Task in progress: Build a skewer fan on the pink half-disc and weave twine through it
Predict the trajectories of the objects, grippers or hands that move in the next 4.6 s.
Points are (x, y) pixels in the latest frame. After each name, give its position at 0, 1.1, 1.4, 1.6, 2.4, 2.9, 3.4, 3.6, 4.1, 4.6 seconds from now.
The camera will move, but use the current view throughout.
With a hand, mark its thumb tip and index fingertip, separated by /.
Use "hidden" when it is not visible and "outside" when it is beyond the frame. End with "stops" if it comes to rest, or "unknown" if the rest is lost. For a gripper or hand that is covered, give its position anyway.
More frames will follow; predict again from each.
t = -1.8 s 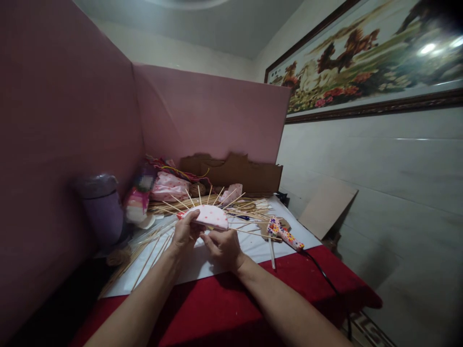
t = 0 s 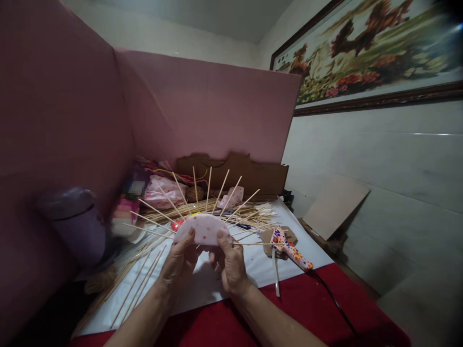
pink half-disc with skewers: (203, 229) (210, 232) (209, 232) (209, 232) (213, 228) (212, 229) (214, 227) (214, 227) (214, 227) (236, 209)
left hand: (195, 227)/(201, 225) (199, 228)/(203, 223) (198, 229)/(203, 225) (200, 228)/(204, 227) (196, 228)/(207, 233) (202, 230)/(200, 253) (201, 230)/(204, 247) (196, 229)/(201, 246) (197, 229)/(203, 242) (208, 237)/(208, 235)
right hand: (219, 230)/(212, 247) (218, 230)/(218, 234) (217, 232)/(217, 235) (219, 231)/(215, 237) (218, 232)/(216, 238) (218, 231)/(215, 237) (219, 231)/(218, 237) (220, 231)/(218, 235) (219, 231)/(217, 235) (234, 217)/(234, 214)

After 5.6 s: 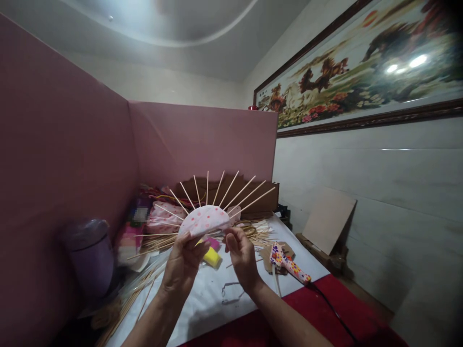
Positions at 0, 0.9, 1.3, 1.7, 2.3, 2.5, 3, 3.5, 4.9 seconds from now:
pink half-disc with skewers: (205, 221) (217, 244) (218, 244) (219, 242) (220, 242) (218, 245) (216, 247) (217, 245) (223, 249)
left hand: (194, 233)/(195, 229) (209, 249)/(217, 246) (203, 248)/(214, 249) (209, 252)/(216, 250) (210, 251)/(215, 257) (206, 249)/(215, 266) (205, 251)/(214, 274) (213, 256)/(217, 260) (203, 255)/(213, 265)
right hand: (228, 235)/(224, 237) (233, 242)/(229, 263) (233, 244)/(229, 262) (235, 243)/(233, 257) (236, 243)/(236, 263) (233, 246)/(233, 266) (233, 247)/(231, 267) (236, 243)/(235, 264) (240, 245)/(239, 260)

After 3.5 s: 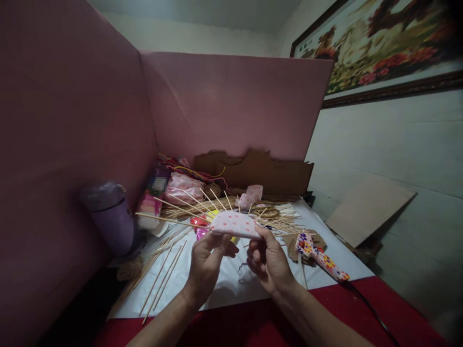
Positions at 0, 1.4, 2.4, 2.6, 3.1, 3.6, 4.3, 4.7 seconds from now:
pink half-disc with skewers: (235, 224) (241, 228) (239, 226) (240, 227) (244, 228) (248, 222) (247, 226) (243, 235)
left hand: (230, 235)/(234, 239) (218, 231)/(229, 244) (230, 238)/(235, 247) (234, 242)/(238, 254) (233, 241)/(230, 240) (235, 242)/(231, 241) (238, 263)/(237, 254) (235, 266)/(238, 258)

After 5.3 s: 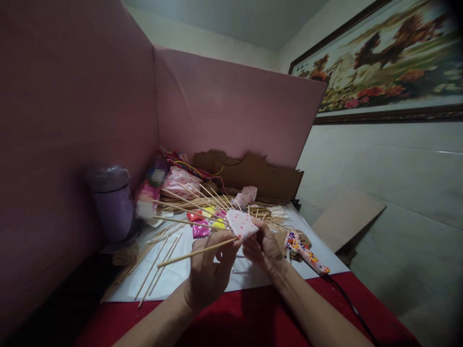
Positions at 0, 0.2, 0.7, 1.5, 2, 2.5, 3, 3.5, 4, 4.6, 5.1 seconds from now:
pink half-disc with skewers: (242, 225) (241, 222) (240, 221) (232, 211) (242, 195) (265, 199) (262, 202) (255, 199) (213, 199) (216, 207) (216, 209)
floral hot glue gun: (304, 252) (304, 252) (304, 252) (304, 252) (304, 252) (304, 252) (304, 252) (304, 252) (294, 241) (298, 240) (327, 229)
small brown cardboard scrap: (292, 243) (292, 243) (292, 243) (292, 243) (292, 243) (292, 243) (292, 243) (292, 243) (292, 243) (292, 243) (306, 231)
left hand: (233, 245)/(236, 240) (228, 244)/(232, 238) (226, 242)/(231, 236) (247, 228)/(242, 225) (250, 194)/(246, 195) (255, 199)/(255, 196) (251, 203)/(254, 199) (253, 205)/(251, 193) (222, 206)/(219, 199) (228, 212)/(223, 208) (228, 215)/(226, 213)
right hand: (252, 220)/(256, 238) (254, 218)/(256, 239) (254, 217)/(256, 237) (250, 216)/(245, 234) (254, 221)/(250, 226) (298, 223)/(297, 214) (293, 224)/(290, 221) (286, 234)/(280, 226) (297, 252)/(298, 240) (301, 249)/(299, 241) (318, 230)/(316, 229)

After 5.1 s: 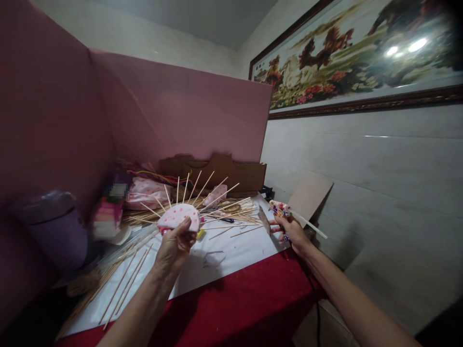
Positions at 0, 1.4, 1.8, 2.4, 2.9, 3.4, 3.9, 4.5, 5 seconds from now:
pink half-disc with skewers: (179, 217) (180, 220) (185, 220) (190, 222) (191, 222) stops
floral hot glue gun: (281, 214) (283, 232) (238, 257) (231, 250) (228, 251) (228, 250) stops
small brown cardboard scrap: (264, 220) (258, 231) stops
left hand: (192, 220)/(189, 219) (191, 220)/(190, 219) (190, 222)/(191, 218) (193, 222)/(198, 214) (193, 224)/(200, 217) stops
right hand: (273, 217)/(273, 216) (271, 243)/(276, 253) (230, 276)/(223, 257) (219, 263)/(213, 241) (217, 268)/(209, 250) (222, 265)/(212, 249) (219, 262)/(209, 242) (218, 261)/(208, 239) (219, 263)/(222, 271)

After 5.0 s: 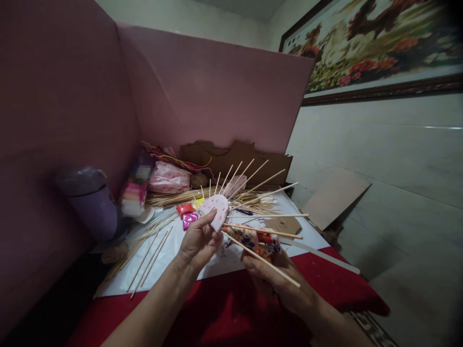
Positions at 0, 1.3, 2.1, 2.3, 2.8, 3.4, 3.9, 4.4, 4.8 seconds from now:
pink half-disc with skewers: (215, 210) (209, 208) (206, 207) (205, 206) (207, 208) (209, 210) stops
floral hot glue gun: (255, 243) hidden (298, 236) stops

